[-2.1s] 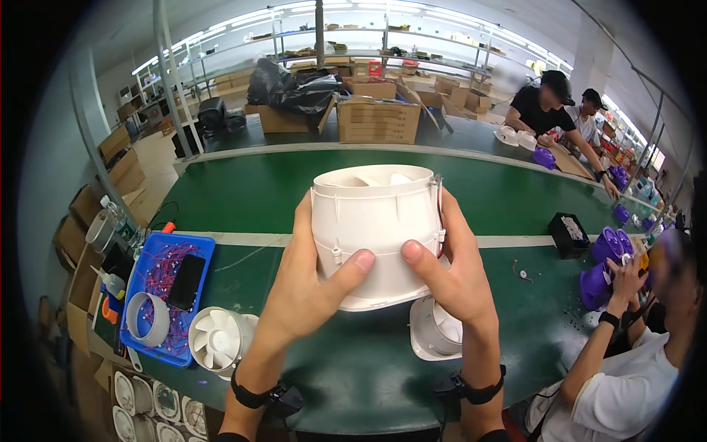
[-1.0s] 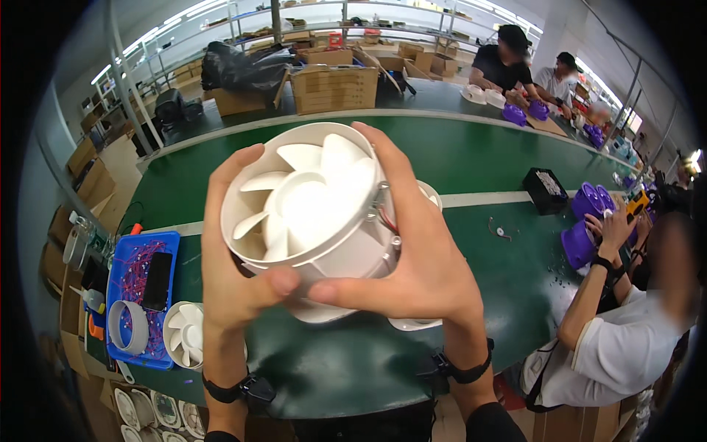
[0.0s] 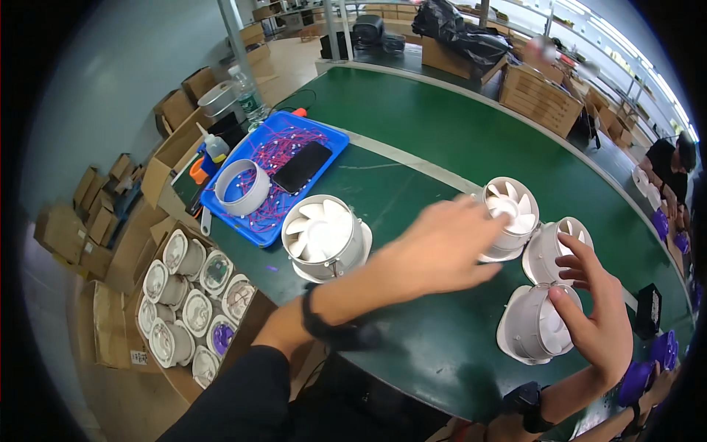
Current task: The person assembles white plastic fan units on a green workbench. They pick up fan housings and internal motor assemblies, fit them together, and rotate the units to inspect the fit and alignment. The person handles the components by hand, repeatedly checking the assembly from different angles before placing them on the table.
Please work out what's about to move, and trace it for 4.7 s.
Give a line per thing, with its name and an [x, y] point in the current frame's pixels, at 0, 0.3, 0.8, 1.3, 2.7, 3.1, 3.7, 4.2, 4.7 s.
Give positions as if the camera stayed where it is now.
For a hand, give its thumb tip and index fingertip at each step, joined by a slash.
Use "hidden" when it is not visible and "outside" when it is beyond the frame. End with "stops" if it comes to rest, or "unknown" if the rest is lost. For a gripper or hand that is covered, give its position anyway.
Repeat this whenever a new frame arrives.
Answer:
white plastic fan unit: [326, 238] [327, 249] [408, 247] [557, 203] [581, 220] [580, 224] [528, 221] [546, 172] [559, 217]
left hand: [478, 264]/[489, 220] [326, 266]/[330, 203] [364, 220]/[379, 170] [493, 144]/[497, 140] [496, 284]/[516, 125] [499, 281]/[517, 130] [464, 109]/[510, 144] [507, 145]/[473, 102] [524, 183]/[497, 101]
right hand: [549, 294]/[557, 238] [553, 306]/[558, 242] [496, 304]/[517, 228] [556, 236]/[576, 193] [620, 243]/[614, 201] [618, 239]/[604, 207] [605, 206]/[588, 180] [524, 217]/[594, 167] [616, 206]/[574, 177]

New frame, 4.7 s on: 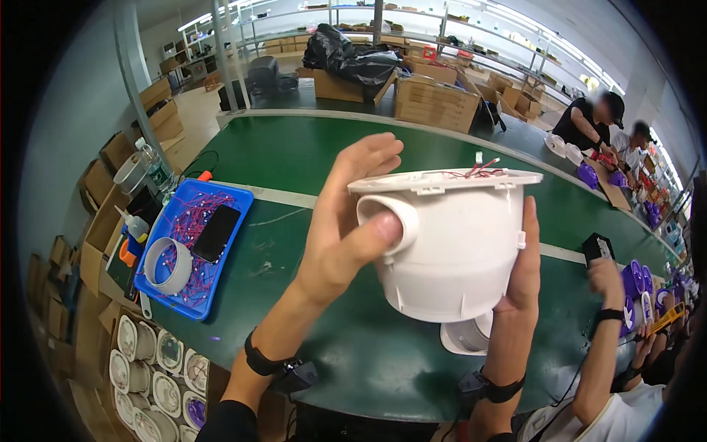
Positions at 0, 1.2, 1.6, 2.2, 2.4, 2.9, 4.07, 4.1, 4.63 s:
white plastic fan unit: [447, 243] [472, 174] [461, 188] [381, 298] [394, 315] [476, 330] stops
left hand: [397, 226]/[379, 134] [387, 189]/[354, 120] [392, 249]/[450, 183] [369, 334]/[369, 239] [388, 347]/[381, 275] [448, 265]/[446, 222] [434, 255]/[444, 227] [434, 256]/[444, 227] [490, 258]/[496, 231]
right hand: [527, 197]/[477, 181] [554, 191]/[484, 174] [543, 188]/[480, 182] [425, 297]/[429, 259] [433, 305]/[426, 263] [462, 312]/[447, 264] [464, 272]/[472, 238] [465, 273]/[473, 240] [512, 278]/[523, 250]

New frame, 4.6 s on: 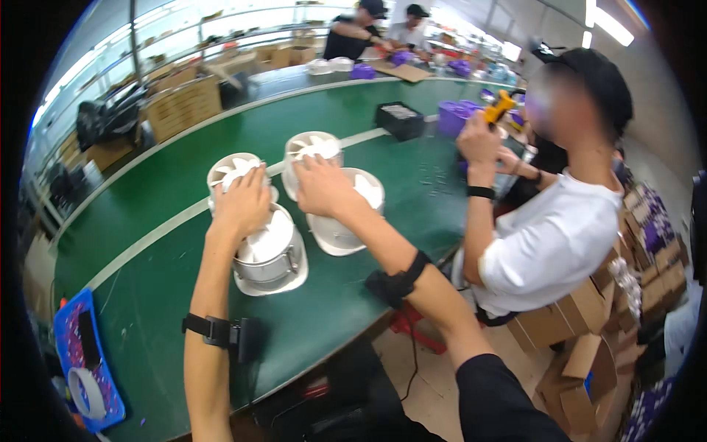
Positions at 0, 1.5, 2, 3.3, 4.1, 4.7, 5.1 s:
white plastic fan unit: hidden hidden [139, 441] [163, 331] stops
white plastic fan unit: hidden hidden hidden hidden [127, 372] [152, 337] [146, 343]
right hand: [304, 190]/[299, 161] [315, 282]/[313, 275] [314, 282]/[312, 274] [318, 285]/[313, 278] [314, 310]/[308, 299] [282, 326]/[271, 318] [217, 325]/[196, 308]

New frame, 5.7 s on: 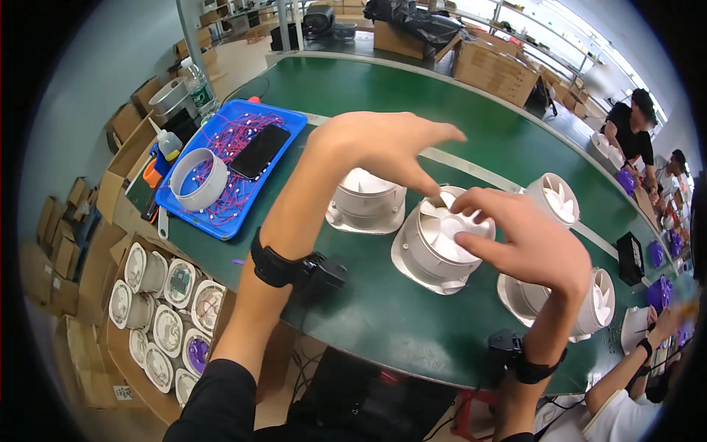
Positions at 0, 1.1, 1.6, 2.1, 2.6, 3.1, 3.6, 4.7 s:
white plastic fan unit: [444, 240] [458, 257] [455, 259] [435, 285] [441, 309] [420, 303] [426, 273] [429, 129]
left hand: [429, 196]/[453, 138] [476, 272]/[478, 231] [474, 269]/[477, 239] [448, 275]/[460, 265] [448, 334]/[503, 273] [404, 341]/[477, 272] [439, 310]/[467, 227] [351, 57]/[372, 59]

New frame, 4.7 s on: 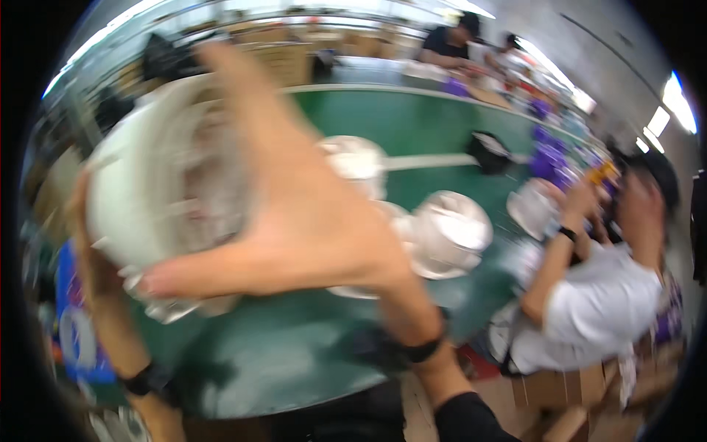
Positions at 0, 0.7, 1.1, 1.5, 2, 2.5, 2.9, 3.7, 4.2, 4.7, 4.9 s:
white plastic fan unit: [171, 193] [168, 168] [151, 189] [155, 170] [189, 162] [176, 195] [179, 188] [182, 182] [220, 207] [234, 184] [221, 187]
right hand: [187, 283]/[231, 55] [142, 210]/[236, 64] [239, 55]/[193, 93] [190, 102]/[244, 63] [169, 222]/[262, 47] [175, 246]/[249, 45] [191, 259]/[245, 41] [256, 279]/[266, 50] [258, 219]/[268, 75] [283, 123]/[273, 83] [228, 197]/[259, 94]

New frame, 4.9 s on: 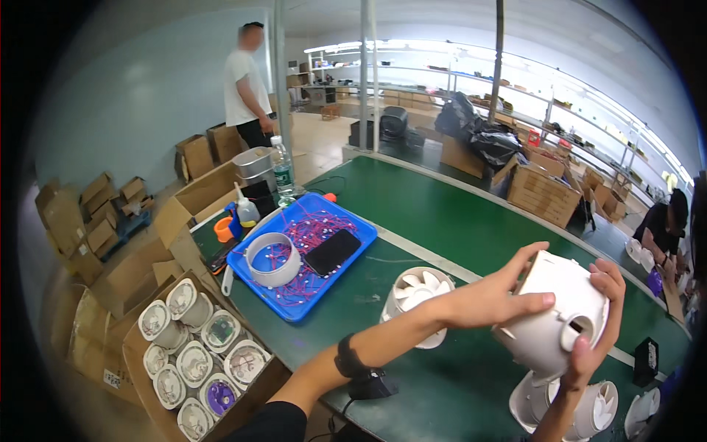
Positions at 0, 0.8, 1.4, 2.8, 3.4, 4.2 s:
white plastic fan unit: [555, 314] [522, 307] [528, 304] [563, 297] [566, 294] [547, 312]
left hand: [548, 307]/[540, 245] [522, 339]/[543, 254] [530, 301]/[527, 221] [536, 273]/[535, 246] [538, 282]/[544, 246] [543, 323]/[536, 240]
right hand: [581, 335]/[596, 275] [507, 350]/[553, 265] [556, 310]/[553, 262] [615, 310]/[598, 249] [617, 296]/[583, 269] [600, 295]/[561, 274]

